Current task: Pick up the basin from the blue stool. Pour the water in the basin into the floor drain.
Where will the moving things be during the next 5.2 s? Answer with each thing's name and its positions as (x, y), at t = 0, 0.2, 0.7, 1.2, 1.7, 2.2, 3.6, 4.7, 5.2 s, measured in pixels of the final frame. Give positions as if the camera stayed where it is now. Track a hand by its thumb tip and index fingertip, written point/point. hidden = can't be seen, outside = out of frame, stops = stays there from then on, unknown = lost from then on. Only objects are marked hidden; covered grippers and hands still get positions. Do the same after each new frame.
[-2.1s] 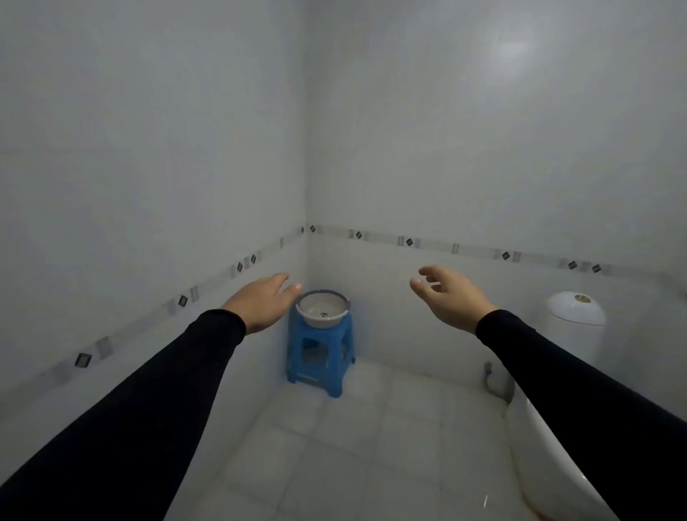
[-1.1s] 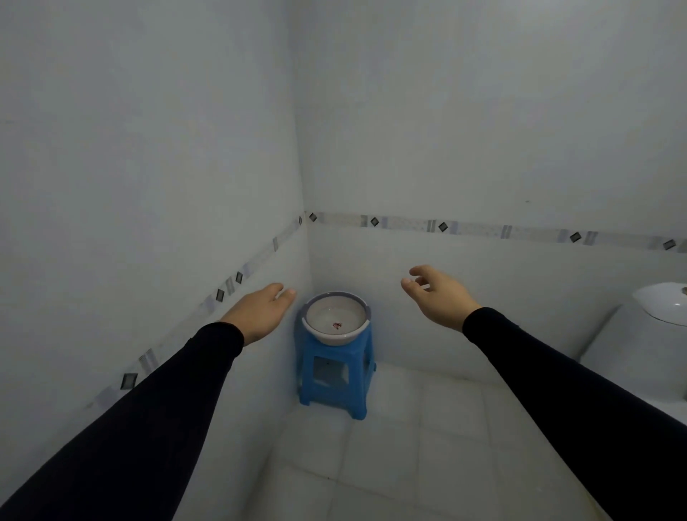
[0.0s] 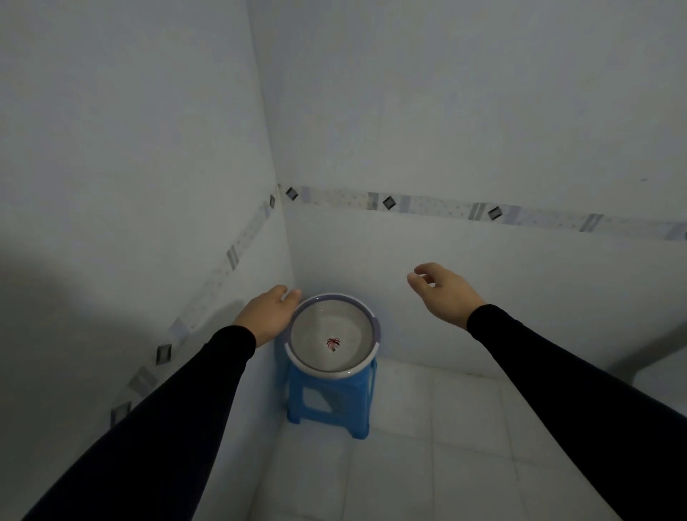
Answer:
white basin with purple rim: (333, 335) (333, 335) (333, 335) (333, 335) (333, 337) (346, 316) outside hidden hidden
left hand: (298, 289)/(289, 290) (291, 283)/(279, 287) (299, 295)/(283, 294) (298, 312)/(286, 313) (294, 317)/(289, 333) (306, 289)/(302, 301) outside unknown
right hand: (409, 274)/(415, 272) (396, 269)/(401, 271) (382, 282)/(385, 282) (376, 310)/(386, 313) (375, 319)/(378, 334) (395, 301)/(398, 319) unknown

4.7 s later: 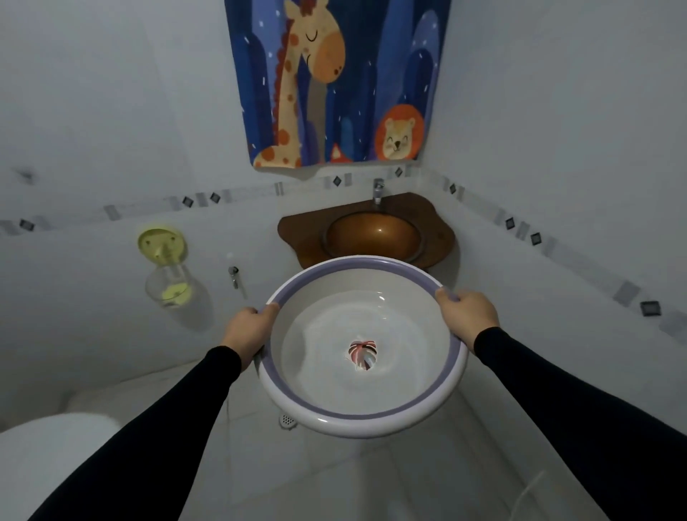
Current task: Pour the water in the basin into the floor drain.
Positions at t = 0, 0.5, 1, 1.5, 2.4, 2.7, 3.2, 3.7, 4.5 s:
white basin with purple rim: (362, 345) (351, 269) (284, 259) (256, 296) (269, 387) (273, 393) (269, 394) (264, 393) (262, 394)
left hand: (274, 304)/(273, 328) (270, 264)/(273, 284) (210, 269)/(217, 287) (192, 338)/(202, 348) (238, 420)/(241, 426) (242, 424)/(244, 430) (238, 424)/(240, 429) (234, 422)/(237, 428) (232, 422)/(235, 426)
right hand: (445, 289)/(446, 317) (392, 213)/(401, 236) (309, 211)/(321, 228) (259, 259)/(270, 268) (272, 353)/(276, 354) (274, 358)/(279, 360) (271, 360)/(275, 361) stops

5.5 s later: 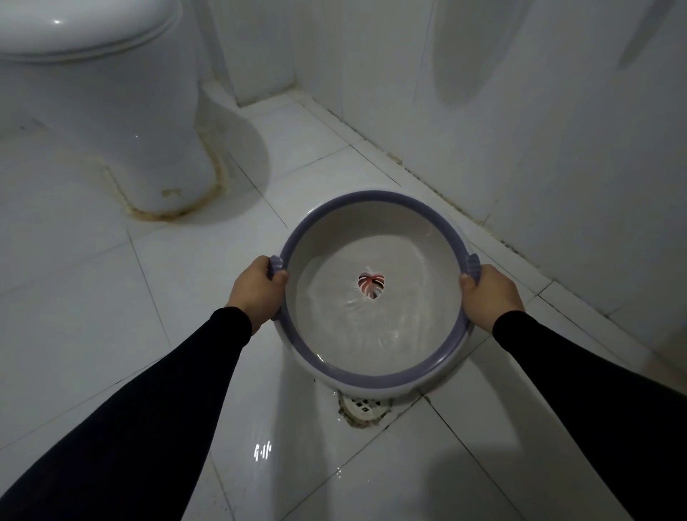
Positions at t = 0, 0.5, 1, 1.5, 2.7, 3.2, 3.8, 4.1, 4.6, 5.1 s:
right hand: (466, 272)/(473, 279) (465, 272)/(473, 279) (465, 273)/(472, 278) (468, 271)/(474, 278) (469, 272)/(477, 277) (469, 276)/(478, 282) (473, 278)/(482, 283) (474, 277)/(482, 283) (473, 279)/(484, 284) (475, 282)/(490, 285)

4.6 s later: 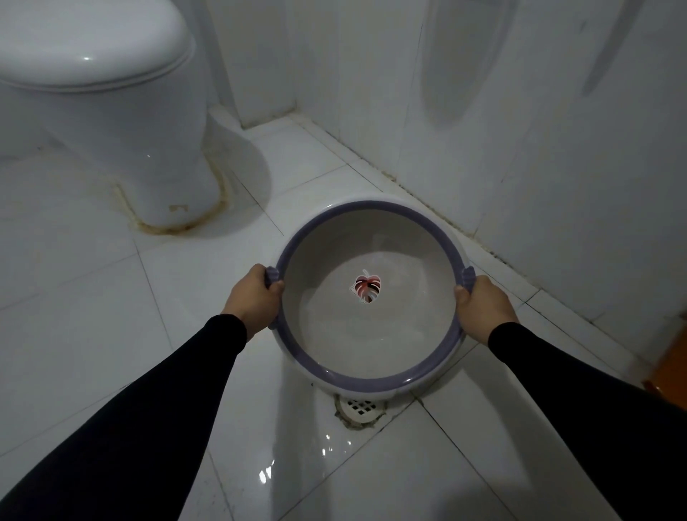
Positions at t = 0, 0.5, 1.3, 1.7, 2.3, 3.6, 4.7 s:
left hand: (278, 278)/(275, 282) (278, 280)/(274, 283) (279, 284)/(272, 288) (277, 288)/(272, 292) (277, 290)/(272, 293) (275, 303)/(263, 305) (273, 311)/(256, 313)
right hand: (459, 285)/(470, 290) (462, 287)/(476, 291) (463, 291)/(477, 295) (462, 293)/(476, 297) (463, 295)/(478, 299) (461, 307)/(472, 306) (459, 315)/(466, 312)

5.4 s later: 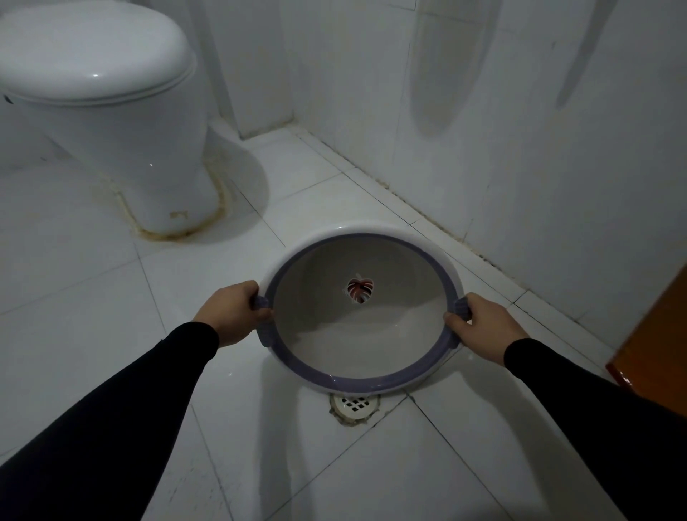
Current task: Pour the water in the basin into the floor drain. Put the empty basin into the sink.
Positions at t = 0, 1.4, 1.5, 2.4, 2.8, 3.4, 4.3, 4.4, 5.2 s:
white basin with purple rim: (361, 307) (362, 310) (362, 310) (366, 309) (366, 310) (366, 311) (365, 298) (362, 298) (347, 307)
left hand: (270, 310)/(252, 310) (269, 317)/(252, 312) (269, 318)/(256, 312) (271, 324)/(266, 314) (270, 327)/(266, 318) (271, 327)/(265, 317) (271, 297)/(260, 298) (271, 291)/(261, 297) (265, 280)/(265, 280)
right hand: (447, 314)/(455, 313) (450, 332)/(456, 326) (451, 333)/(456, 326) (452, 338)/(460, 334) (452, 338)/(460, 337) (452, 339)/(461, 339) (452, 303)/(463, 309) (450, 289)/(461, 306) (427, 278)/(424, 290)

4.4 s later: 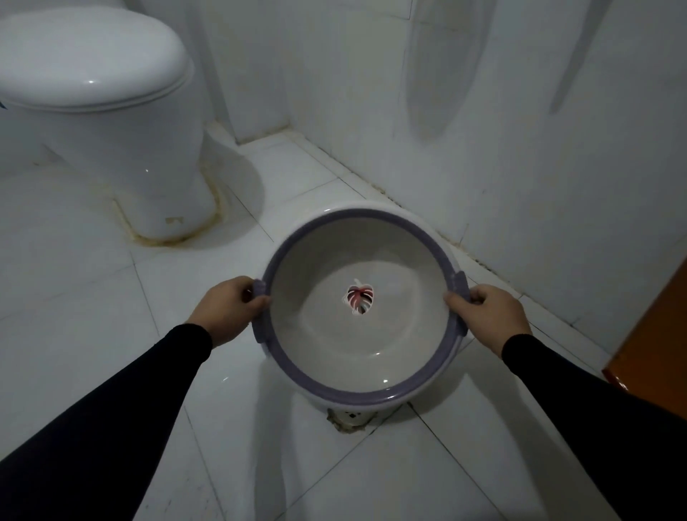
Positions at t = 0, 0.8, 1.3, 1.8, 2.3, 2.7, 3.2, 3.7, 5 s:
white basin with purple rim: (360, 304) (344, 312) (313, 197) hidden hidden hidden hidden hidden hidden
left hand: (267, 298)/(258, 303) (262, 286)/(261, 287) (198, 175)/(205, 159) unknown
right hand: (447, 295)/(457, 311) (424, 283)/(421, 295) (421, 167)/(417, 181) unknown

